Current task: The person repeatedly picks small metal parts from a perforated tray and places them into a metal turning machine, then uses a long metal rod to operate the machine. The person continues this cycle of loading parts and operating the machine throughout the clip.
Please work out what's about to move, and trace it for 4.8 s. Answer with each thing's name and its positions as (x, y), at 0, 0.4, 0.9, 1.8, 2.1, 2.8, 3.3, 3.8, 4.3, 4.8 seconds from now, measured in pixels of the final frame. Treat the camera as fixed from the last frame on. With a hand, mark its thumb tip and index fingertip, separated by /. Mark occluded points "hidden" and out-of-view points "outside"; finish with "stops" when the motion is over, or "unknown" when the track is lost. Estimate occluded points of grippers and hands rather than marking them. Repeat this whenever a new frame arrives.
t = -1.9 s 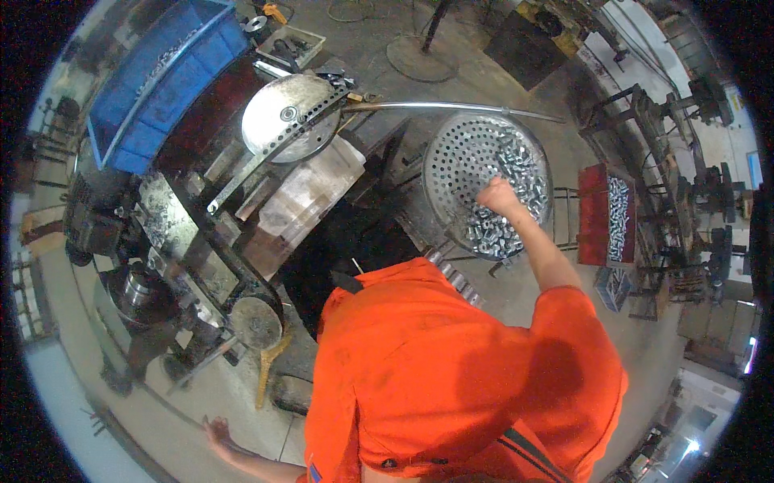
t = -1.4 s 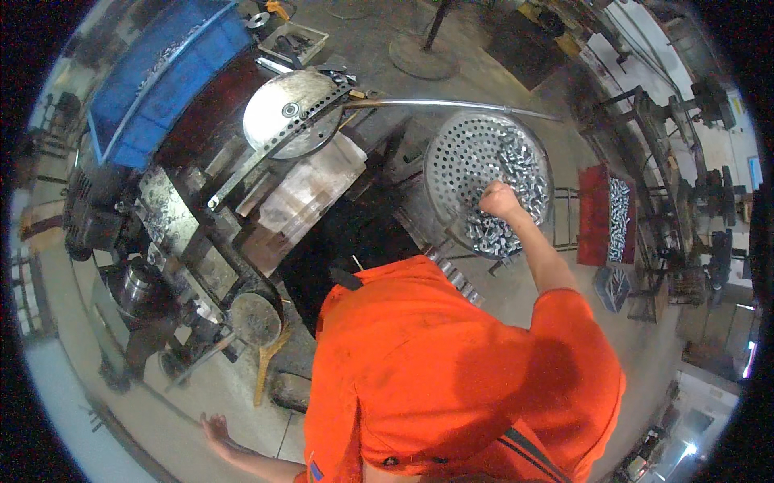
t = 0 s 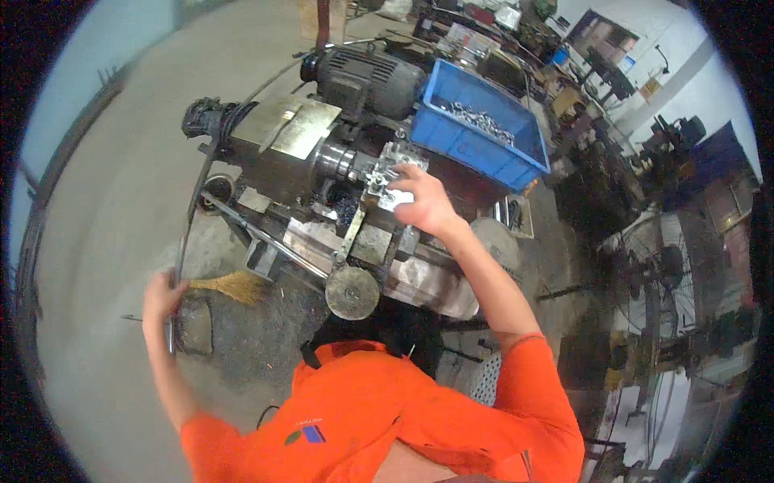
long curved metal clamping rod: (187, 229) (166, 236) (145, 199) (173, 231) stops
shiny feed lever with large disc: (538, 338) (538, 338) (538, 338) (538, 338) (541, 345) (491, 349) (486, 345) (532, 334) (545, 331) (545, 331)
sliding metal tool block: (399, 169) (399, 169) (399, 169) (399, 169) (399, 169) (401, 177) (415, 180) (419, 177) (421, 171) (421, 171)
small shiny metal part: (389, 173) (355, 167) (355, 164) (351, 171) stops
left hand: (184, 286)/(174, 283) (184, 300)/(175, 298) (145, 277)/(140, 276) (254, 270)/(247, 259) (239, 256)/(233, 247) (228, 209)/(232, 217) (230, 207)/(233, 220) (230, 207)/(234, 228) (249, 256)/(236, 252) (252, 268)/(242, 259)
right hand: (402, 210)/(394, 192) (359, 181)/(362, 175) (351, 175)/(358, 173) (500, 290)/(500, 281) (525, 317)/(530, 308) (485, 383)/(484, 376) (470, 383)/(472, 378) (532, 353)/(544, 343) (478, 345)/(486, 333) (464, 332)/(465, 319)

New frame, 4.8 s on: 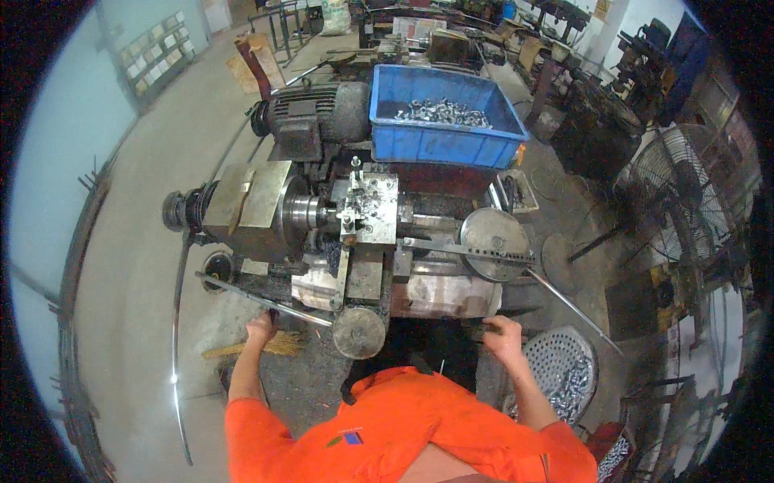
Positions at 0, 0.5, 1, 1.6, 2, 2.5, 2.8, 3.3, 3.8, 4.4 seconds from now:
long curved metal clamping rod: (175, 326) (175, 326) (160, 317) (189, 313) (187, 312) (191, 304) stops
small shiny metal part: (330, 214) (330, 214) (315, 211) (324, 209) (418, 106) hidden hidden hidden hidden hidden
left hand: (276, 325)/(265, 319) (209, 315)/(202, 305) (170, 340)/(163, 348) (211, 351)/(207, 352) (210, 333)/(212, 330) stops
right hand: (490, 333)/(488, 320) (362, 230)/(352, 214) (323, 230)/(326, 220) (333, 224)/(338, 213) (422, 131)/(421, 112) (525, 274)/(526, 258) (547, 379)/(554, 380) (546, 380)/(553, 382) (543, 369)/(549, 375) (547, 370)/(550, 372)

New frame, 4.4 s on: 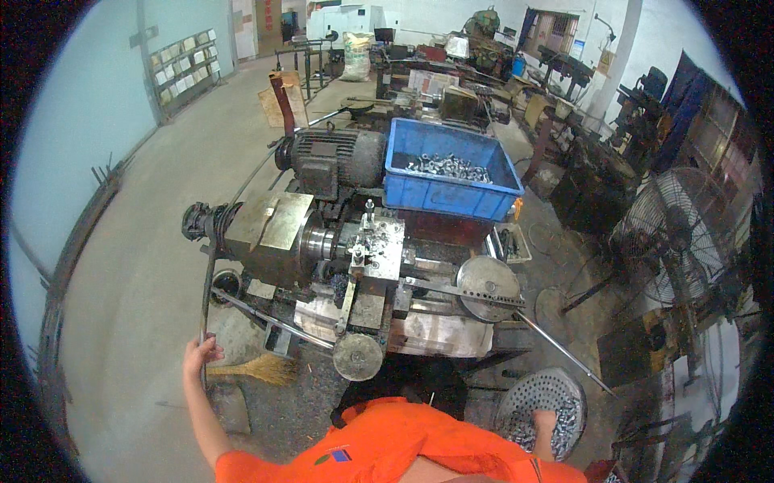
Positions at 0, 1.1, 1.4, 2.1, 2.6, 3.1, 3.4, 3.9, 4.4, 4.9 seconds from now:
long curved metal clamping rod: (204, 308) (201, 325) (201, 323) (165, 316) (170, 302) (180, 328) stops
shiny feed lever with large disc: (566, 351) (566, 351) (566, 351) (566, 351) (564, 347) (562, 349) (568, 354) (553, 369) (507, 382) (515, 378)
sliding metal tool block: (380, 245) (380, 245) (380, 245) (380, 245) (380, 245) (376, 248) (379, 246) (381, 247) (370, 245) (361, 248)
left hand: (211, 339)/(212, 337) (215, 368)/(203, 370) (215, 368)/(204, 367) (156, 348)/(154, 347) (161, 328)/(159, 325) (253, 343)/(243, 340) (257, 336)/(258, 333) (229, 305)/(231, 310) (244, 298)/(250, 316) (239, 300)/(243, 315)
right hand: (536, 414)/(539, 416) (348, 255)/(350, 249) (339, 254)/(345, 248) (349, 250)/(348, 244) (536, 309)/(536, 303) (550, 354)/(559, 340) (550, 357)/(560, 344) (554, 379)/(562, 376) (502, 411)/(501, 412) (517, 406)/(522, 399)

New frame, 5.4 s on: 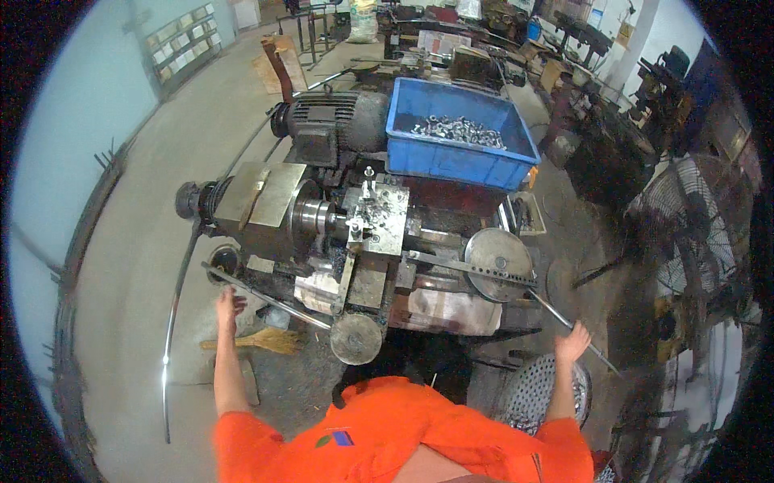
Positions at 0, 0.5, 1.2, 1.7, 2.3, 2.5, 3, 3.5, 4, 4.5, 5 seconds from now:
long curved metal clamping rod: (173, 308) (173, 308) (177, 309) (170, 307) (186, 303) (200, 302) (198, 296) (199, 286) (194, 263) (193, 266) (205, 285)
small shiny metal part: (342, 221) (342, 221) (342, 221) (334, 216) (329, 216) (330, 217) (397, 147) hidden hidden hidden hidden
left hand: (235, 287)/(240, 293) (280, 321)/(268, 322) (189, 299)/(183, 291) (167, 324)/(166, 337) (188, 338)/(183, 345) (214, 350)/(202, 352) (210, 329)/(209, 328) (209, 324)/(208, 322) (196, 303)/(200, 302) (195, 306)/(198, 310) (212, 308)/(213, 310)
right hand: (563, 334)/(579, 320) (550, 337)/(567, 323) (460, 233)/(453, 211) (343, 229)/(338, 220) (335, 232)/(339, 224) (336, 236)/(340, 226) (401, 174)/(400, 160) (531, 250)/(530, 231) (548, 408)/(551, 410) (533, 415)/(540, 414) (536, 421)/(542, 422)

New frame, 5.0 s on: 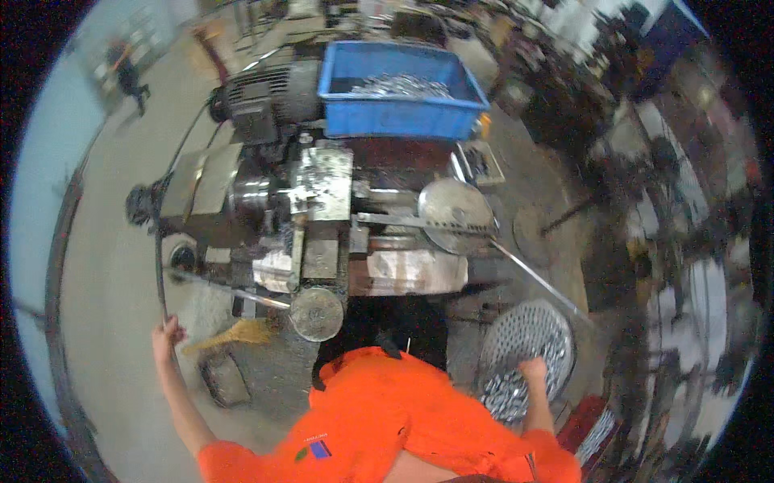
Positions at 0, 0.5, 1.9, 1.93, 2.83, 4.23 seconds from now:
long curved metal clamping rod: (161, 296) (154, 315) (123, 337) (123, 336) (141, 332) (141, 332)
shiny feed lever with large disc: (543, 281) (543, 281) hidden hidden (541, 282) (482, 309)
small shiny metal part: hidden (534, 298) (283, 185) (282, 185) (273, 196) (273, 196)
left hand: (173, 318)/(175, 319) (169, 328)/(171, 327) (131, 361)/(129, 362) (131, 360)/(129, 361) (227, 306)/(219, 303) (189, 275)/(197, 293)
right hand: (519, 366)/(526, 366) (535, 302)/(530, 298) (271, 197)/(277, 192) (273, 198)/(278, 193) (510, 265)/(514, 249) (486, 348)/(489, 342)

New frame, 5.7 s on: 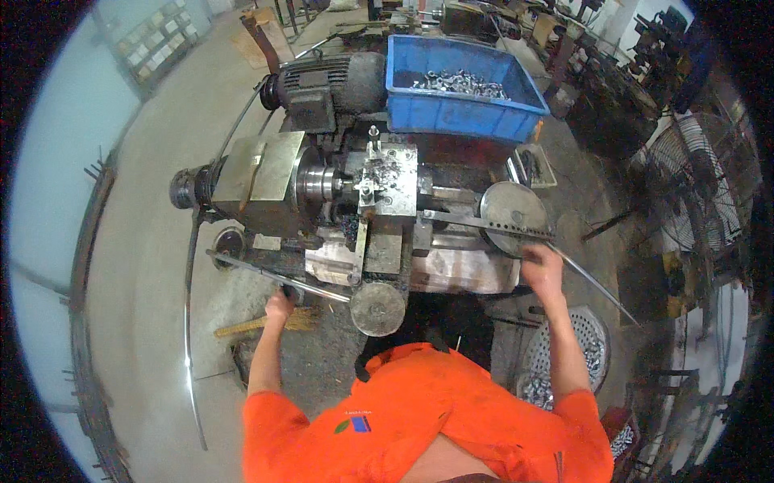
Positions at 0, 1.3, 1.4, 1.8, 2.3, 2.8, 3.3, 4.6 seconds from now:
long curved metal clamping rod: (189, 302) (204, 280) (204, 276) (196, 268) (198, 256) (198, 262) (201, 267) (204, 304)
small shiny metal part: (345, 184) (429, 72) (454, 68) hidden hidden hidden hidden hidden
small shiny metal part: hidden hidden hidden hidden hidden (545, 371) (548, 374) (344, 176)
left hand: (293, 298)/(282, 293) (219, 307)/(219, 304) (218, 307)/(217, 304) (203, 310)/(203, 306) (200, 296)/(203, 296) (203, 300)/(206, 301) (207, 299)/(209, 304) (210, 352)/(205, 354)
right hand: (525, 265)/(526, 250) (430, 117)/(424, 89) (445, 126)/(439, 93) (569, 292)/(573, 276) (543, 388)/(546, 386) (541, 376)/(544, 377) (546, 375)/(547, 378) (345, 188)/(356, 182)

